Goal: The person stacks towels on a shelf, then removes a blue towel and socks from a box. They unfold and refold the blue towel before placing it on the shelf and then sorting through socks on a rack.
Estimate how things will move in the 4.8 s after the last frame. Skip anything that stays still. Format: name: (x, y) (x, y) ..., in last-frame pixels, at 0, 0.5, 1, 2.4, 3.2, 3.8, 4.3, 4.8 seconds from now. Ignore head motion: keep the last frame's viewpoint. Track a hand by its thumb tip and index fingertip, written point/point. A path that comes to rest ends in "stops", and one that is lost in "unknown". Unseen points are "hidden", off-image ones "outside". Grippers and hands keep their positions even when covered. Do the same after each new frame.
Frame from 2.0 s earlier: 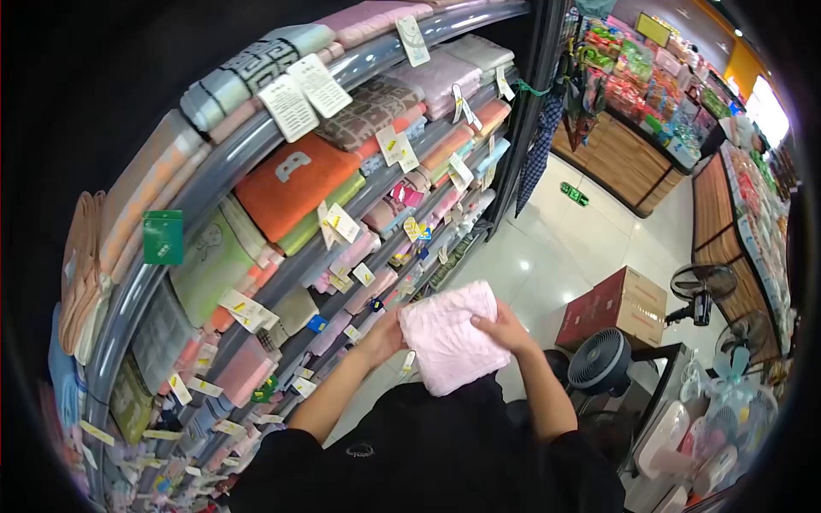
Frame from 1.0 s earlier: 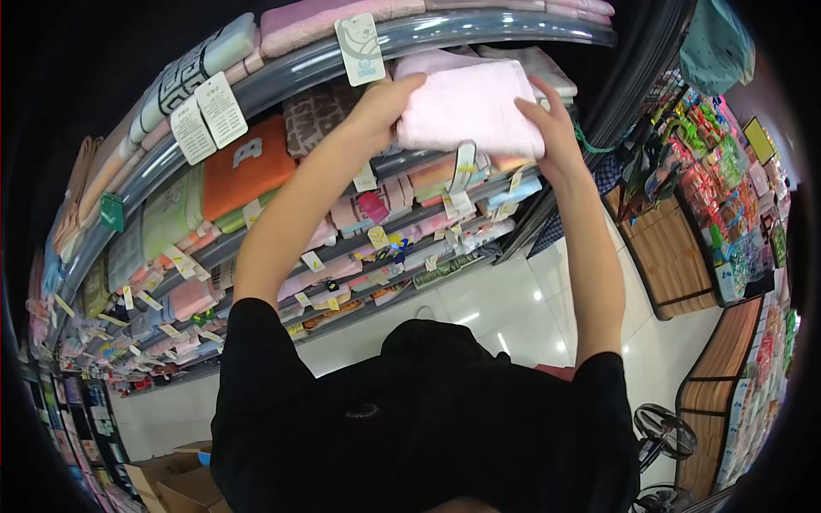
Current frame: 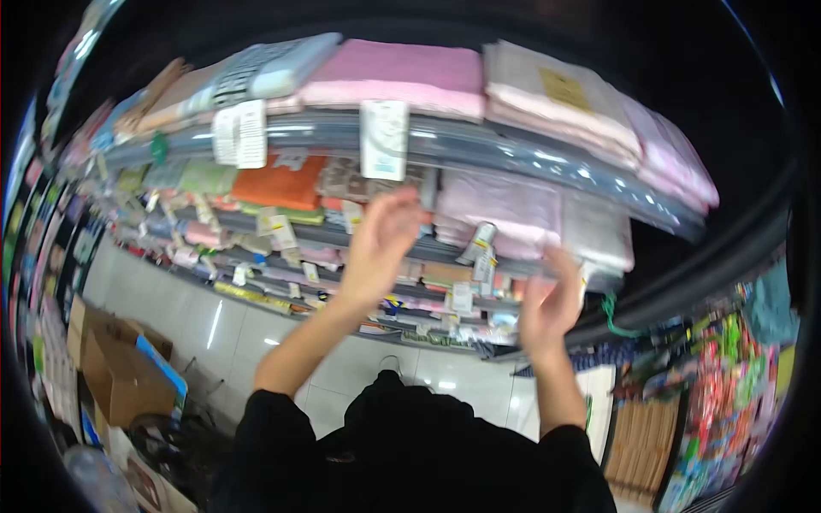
turquoise towel with checked band: hidden hidden hidden (104, 373) (148, 386) (87, 360) (89, 280) (90, 280)
left hand: (419, 229)/(416, 195) (256, 375)/(278, 353) (161, 403)/(171, 384) (96, 369)/(97, 372) (142, 390)/(142, 395) (87, 360)/(86, 361) (90, 286)/(87, 283) unknown
right hand: (527, 276)/(548, 250) (277, 425)/(252, 394) (187, 403)/(172, 387) (114, 319)/(113, 318) (111, 315)/(114, 314) (92, 315)/(95, 318) (86, 266)/(83, 279) (85, 292)/(82, 285)

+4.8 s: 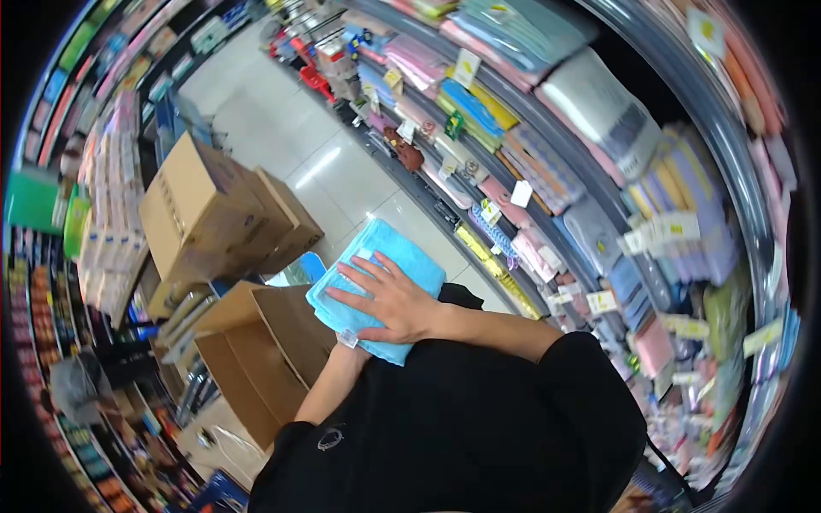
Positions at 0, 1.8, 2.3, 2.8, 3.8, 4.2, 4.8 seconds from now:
turquoise towel with checked band: (377, 289) (568, 431) (569, 426) (632, 430) hidden hidden hidden
right hand: (360, 335)/(334, 290) (582, 444)/(611, 432) (589, 441)/(594, 430) (652, 459)/(672, 435) unknown

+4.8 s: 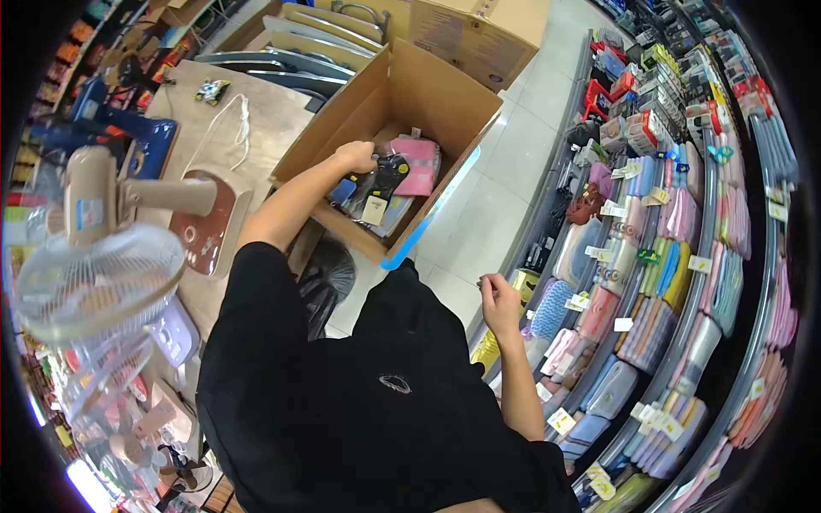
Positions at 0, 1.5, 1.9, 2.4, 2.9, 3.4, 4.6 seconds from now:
bright pink towel with checked band: (416, 165) (441, 119) (545, 208) (562, 264) (570, 269) (535, 234) hidden
left hand: (375, 166)/(371, 156) (440, 127)/(443, 119) (529, 193)/(524, 177) (562, 265)/(571, 214) (532, 235)/(527, 224) (544, 195)/(556, 219) unknown
right hand: (487, 279)/(486, 279) (523, 242)/(522, 239) (613, 239)/(585, 219) (579, 279)/(579, 264) (568, 276)/(574, 272) (570, 250)/(584, 250) unknown

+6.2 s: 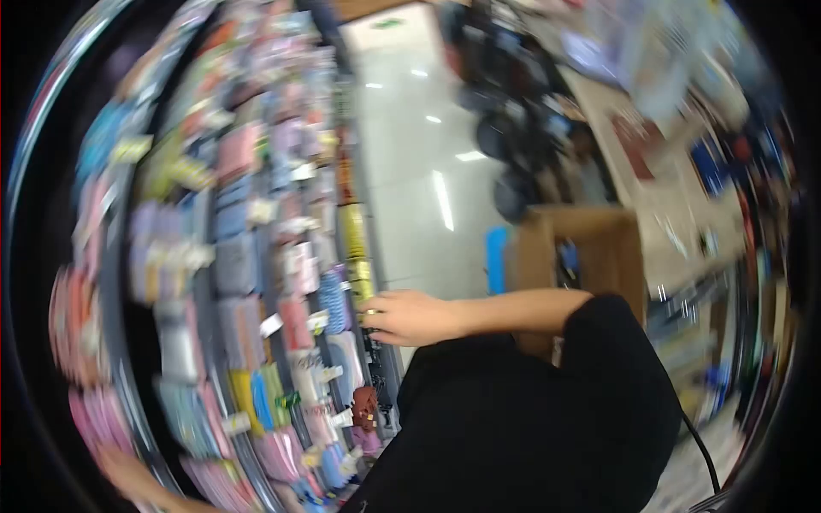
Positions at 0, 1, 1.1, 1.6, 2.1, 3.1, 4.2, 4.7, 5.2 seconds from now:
white towel with blue dashes: hidden (556, 326) (556, 326) (544, 319) (539, 321) (543, 317) (441, 443) (256, 448) (261, 448)
left hand: (106, 434)/(97, 427) (534, 358)/(555, 355) (524, 357)/(539, 354) (504, 353)/(520, 347) (490, 358)/(508, 346) (486, 350)/(505, 337) (426, 359)/(454, 348) (289, 417)/(300, 389) (312, 436)/(279, 422)
right hand: (379, 338)/(373, 326) (578, 300)/(582, 301) (564, 315)/(571, 314) (547, 328)/(565, 323) (545, 334)/(566, 328) (515, 315)/(517, 302) (516, 362)/(528, 343) (316, 419)/(315, 406) (290, 405)/(290, 413)

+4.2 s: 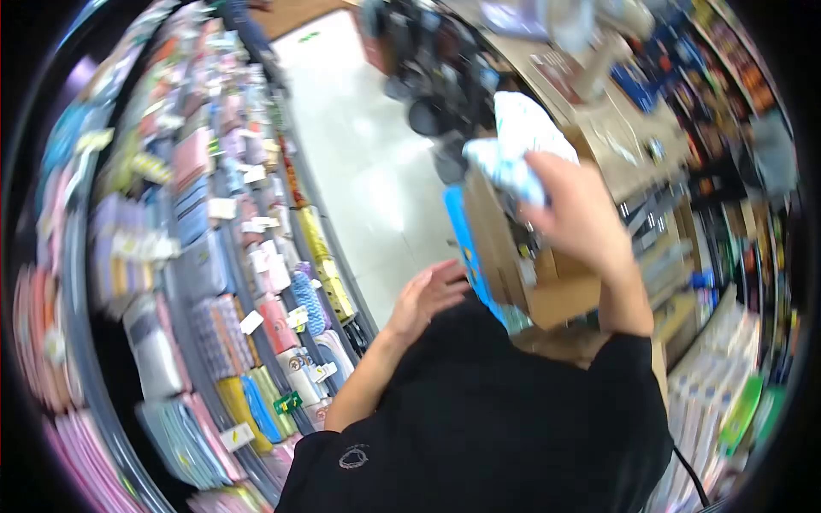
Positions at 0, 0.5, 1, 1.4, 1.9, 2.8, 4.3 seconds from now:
white towel with blue dashes: (520, 144) (267, 446) (273, 450) (267, 406) (249, 304) (242, 156) (220, 67)
left hand: (429, 274)/(453, 260) (295, 400)/(299, 366) (328, 421)/(285, 418) (307, 386)/(284, 381) (222, 341)/(230, 327) (215, 185)/(218, 179) (211, 86)/(213, 86)
right hand: (526, 209)/(529, 182) (327, 394)/(321, 380) (293, 395)/(294, 409) (294, 391)/(288, 383) (309, 233)/(313, 239) (309, 192)/(304, 168) (275, 97)/(271, 92)

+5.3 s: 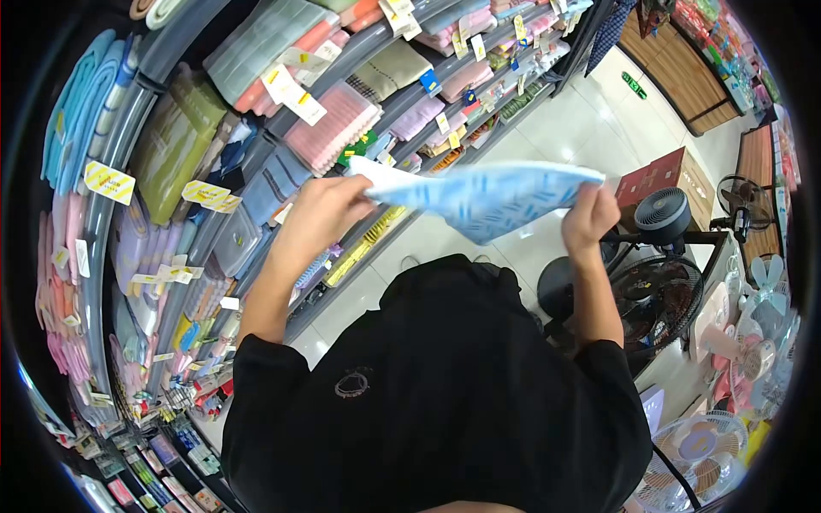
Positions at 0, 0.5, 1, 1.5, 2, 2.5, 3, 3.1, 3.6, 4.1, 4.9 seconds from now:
white towel with blue dashes: (481, 199) (422, 212) (375, 235) (412, 172) (389, 176) (448, 221) (438, 186) (443, 153) (420, 174) (398, 138) (412, 146)
left hand: (377, 215)/(375, 191) (300, 168)/(310, 160) (378, 185)/(384, 188) (365, 220)/(354, 188) (328, 153)/(316, 98) (419, 206)/(430, 186) (392, 184)/(399, 155) (369, 190)/(384, 181) (348, 128)/(372, 111) (320, 106)/(339, 74) (323, 125)/(373, 115)
right hand: (578, 179)/(566, 171) (547, 215)/(547, 207) (429, 208)/(427, 188) (465, 143)/(462, 127) (466, 126)/(454, 100) (483, 196)/(474, 186) (495, 181)/(492, 154) (503, 184)/(496, 170) (493, 123)/(487, 100) (507, 94)/(508, 68) (462, 161)/(459, 129)

